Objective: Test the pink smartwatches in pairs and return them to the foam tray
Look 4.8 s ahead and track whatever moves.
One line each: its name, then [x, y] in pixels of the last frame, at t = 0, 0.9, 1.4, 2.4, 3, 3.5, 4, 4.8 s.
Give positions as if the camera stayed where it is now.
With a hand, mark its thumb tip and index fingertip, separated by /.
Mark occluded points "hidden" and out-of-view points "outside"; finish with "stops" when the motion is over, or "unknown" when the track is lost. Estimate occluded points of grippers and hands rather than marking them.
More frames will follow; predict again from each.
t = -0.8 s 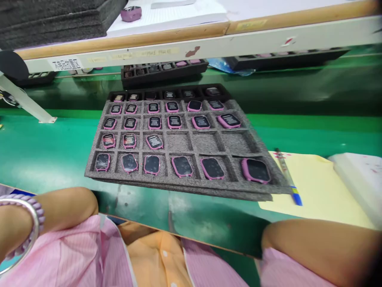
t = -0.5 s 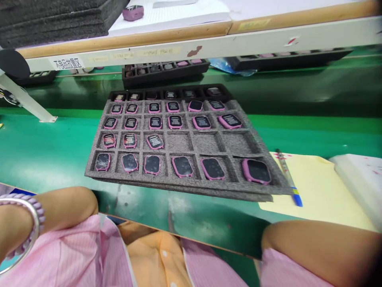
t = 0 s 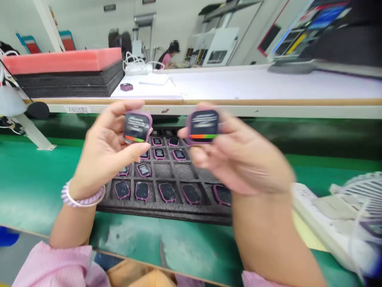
pink smartwatch: [137, 128] [162, 135] [160, 134] [124, 109] [107, 102] [117, 106] [121, 115] hidden
pink smartwatch: [203, 127] [186, 136] [185, 135] [231, 109] [232, 107] [228, 110] [213, 119] [265, 114]
left hand: [153, 138]/[140, 102] [165, 135]/[164, 118] [161, 139]/[163, 114] [137, 121]/[118, 94] [126, 116]/[99, 84] [134, 121]/[112, 90] [135, 116]/[119, 100] unknown
right hand: [191, 133]/[181, 114] [176, 140]/[176, 124] [177, 146]/[176, 123] [233, 105]/[224, 97] [219, 122]/[224, 93] [221, 115]/[220, 95] [205, 131]/[208, 106] [293, 101]/[247, 97]

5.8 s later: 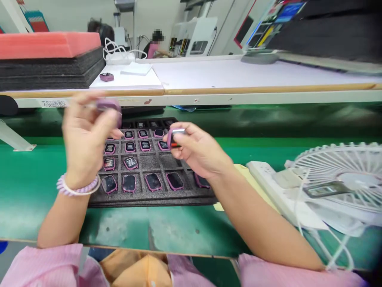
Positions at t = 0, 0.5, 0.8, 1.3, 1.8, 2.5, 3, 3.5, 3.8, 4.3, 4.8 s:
pink smartwatch: [109, 113] [153, 152] [151, 159] [150, 161] stops
pink smartwatch: [176, 139] [174, 150] [169, 160] [167, 163] [167, 163] hidden hidden hidden hidden hidden hidden
pink smartwatch: [86, 186] [86, 186] [86, 186] [84, 187] [64, 168] [115, 134] [113, 134] [114, 134] [115, 135] stops
pink smartwatch: [109, 184] [109, 184] [109, 184] [109, 184] [110, 177] [137, 136] [138, 137] [140, 135] [139, 136] stops
left hand: [123, 111]/[107, 95] [155, 161]/[156, 147] [155, 168]/[153, 150] [88, 183]/[78, 184] [90, 163]/[86, 156] [130, 137]/[128, 123] [126, 139]/[125, 121] [127, 140]/[125, 121] [128, 140]/[127, 122] stops
right hand: [171, 137]/[172, 129] [173, 161]/[168, 141] [167, 166]/[162, 153] [134, 181]/[131, 176] [109, 179]/[109, 178] [138, 140]/[133, 126] [141, 139]/[133, 126] [141, 139]/[134, 124] [142, 141]/[133, 125] stops

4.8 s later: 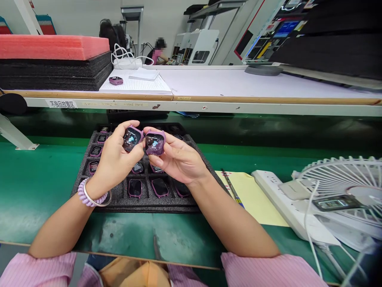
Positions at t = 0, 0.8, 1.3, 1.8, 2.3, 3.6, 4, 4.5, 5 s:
pink smartwatch: [132, 139] [132, 139] [132, 138] [131, 138] [131, 133] [140, 140] [141, 138] [141, 139] [144, 141]
left hand: [142, 143]/[139, 125] [141, 144]/[140, 126] [141, 144]/[138, 125] [142, 142]/[138, 124] [142, 137]/[132, 118] [143, 143]/[141, 129] [145, 143]/[140, 128] [143, 137]/[141, 128] [145, 143]/[144, 130]
right hand: [157, 145]/[145, 130] [157, 144]/[144, 129] [157, 144]/[144, 130] [157, 145]/[144, 129] [158, 137]/[149, 123] [155, 147]/[152, 128] [157, 149]/[153, 128] [158, 135]/[153, 129] [154, 140]/[154, 131]

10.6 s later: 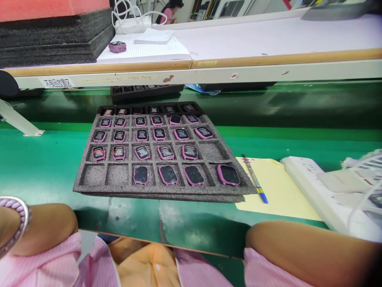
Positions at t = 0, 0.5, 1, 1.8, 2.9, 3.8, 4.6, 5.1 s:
pink smartwatch: hidden [130, 107] [146, 117] [151, 119] [146, 30] [130, 99] [137, 106] hidden
pink smartwatch: hidden [242, 117] [175, 118] [179, 119] [197, 22] [167, 96] [170, 103] [189, 93]

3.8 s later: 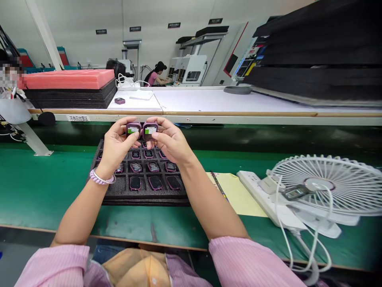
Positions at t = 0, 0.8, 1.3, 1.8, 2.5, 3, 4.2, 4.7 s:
pink smartwatch: [133, 131] [136, 134] hidden hidden [140, 133] [141, 135] [138, 137] [139, 133]
pink smartwatch: [150, 131] [152, 134] [159, 130] [167, 126] [155, 130] [155, 132] [157, 135] [156, 131]

